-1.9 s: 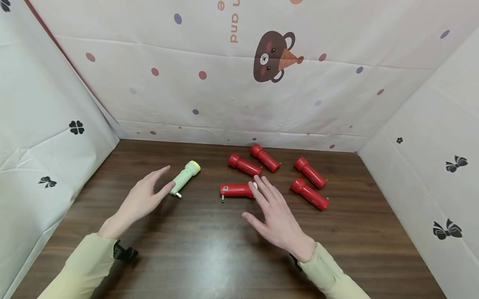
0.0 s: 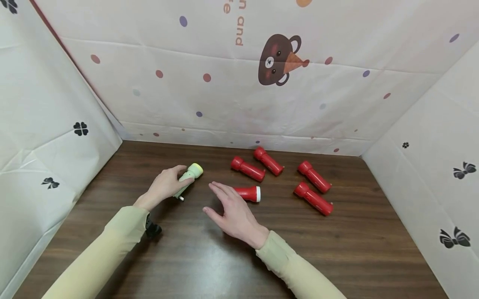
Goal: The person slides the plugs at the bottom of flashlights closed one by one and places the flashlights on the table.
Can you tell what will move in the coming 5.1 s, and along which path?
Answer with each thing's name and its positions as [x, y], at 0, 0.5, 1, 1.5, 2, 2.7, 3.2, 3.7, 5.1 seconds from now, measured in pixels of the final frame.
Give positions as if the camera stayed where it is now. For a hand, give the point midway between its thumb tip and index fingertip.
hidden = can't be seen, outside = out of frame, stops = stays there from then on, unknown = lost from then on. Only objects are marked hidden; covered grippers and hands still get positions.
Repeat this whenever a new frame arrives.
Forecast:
pale green flashlight: [188, 179] [188, 179] [189, 177] [189, 177] [192, 180] [198, 184] [205, 185] [208, 189] [211, 190]
left hand: [189, 173] [190, 176] [190, 173] [190, 172] [192, 174] [199, 178] [202, 180] [207, 185] [210, 188]
right hand: [207, 198] [205, 197] [202, 197] [198, 198] [195, 200] [202, 203] [209, 205] [213, 208] [217, 209]

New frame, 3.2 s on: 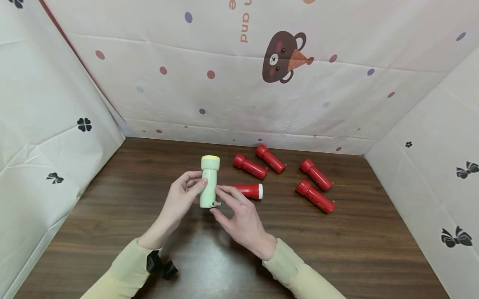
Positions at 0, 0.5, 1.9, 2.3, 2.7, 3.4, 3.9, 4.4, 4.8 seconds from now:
left hand: [206, 178] [210, 182] stops

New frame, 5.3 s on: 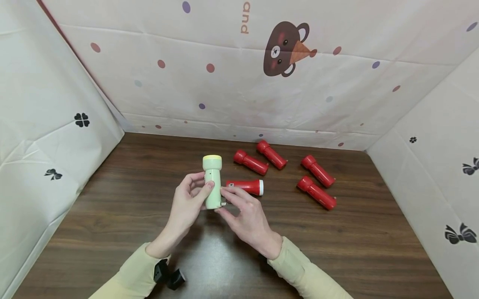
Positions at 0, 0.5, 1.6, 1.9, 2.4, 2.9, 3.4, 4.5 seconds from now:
pale green flashlight: [213, 182] [213, 181] [212, 181] [212, 182] [211, 182] [206, 184] [201, 186] [190, 192]
left hand: [211, 180] [211, 180] [211, 179] [211, 179] [208, 179] [204, 181] [199, 183] [189, 189]
right hand: [218, 202] [217, 201] [215, 201] [215, 201] [214, 202] [209, 204] [203, 205] [192, 210]

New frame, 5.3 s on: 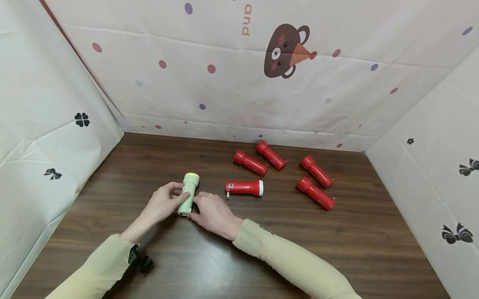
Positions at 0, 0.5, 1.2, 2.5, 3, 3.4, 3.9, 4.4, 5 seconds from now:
left hand: [186, 193] [187, 192] [185, 192] [187, 183] [198, 185] [206, 185] [217, 183] [234, 186] [246, 182]
right hand: [191, 214] [191, 214] [191, 214] [197, 211] [212, 213] [226, 214] [248, 203] [259, 200] [261, 198]

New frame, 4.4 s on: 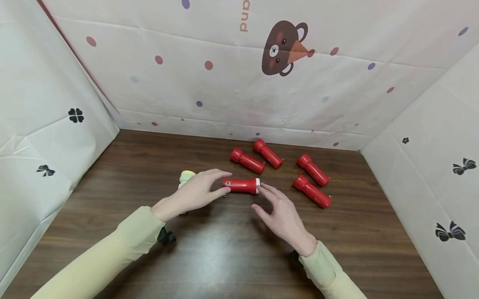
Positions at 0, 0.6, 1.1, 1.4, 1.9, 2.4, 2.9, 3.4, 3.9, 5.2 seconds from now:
red flashlight with white rim: [241, 185] [241, 185] [241, 185] [242, 185] [242, 184] [243, 175] [242, 169] [242, 163] [239, 163] [230, 174]
left hand: [231, 184] [243, 180] [247, 181] [247, 183] [248, 188] [246, 175] [245, 168] [244, 159] [241, 158] [230, 170]
right hand: [256, 199] [258, 196] [258, 193] [256, 193] [257, 192] [254, 188] [245, 185] [242, 180] [239, 179] [235, 194]

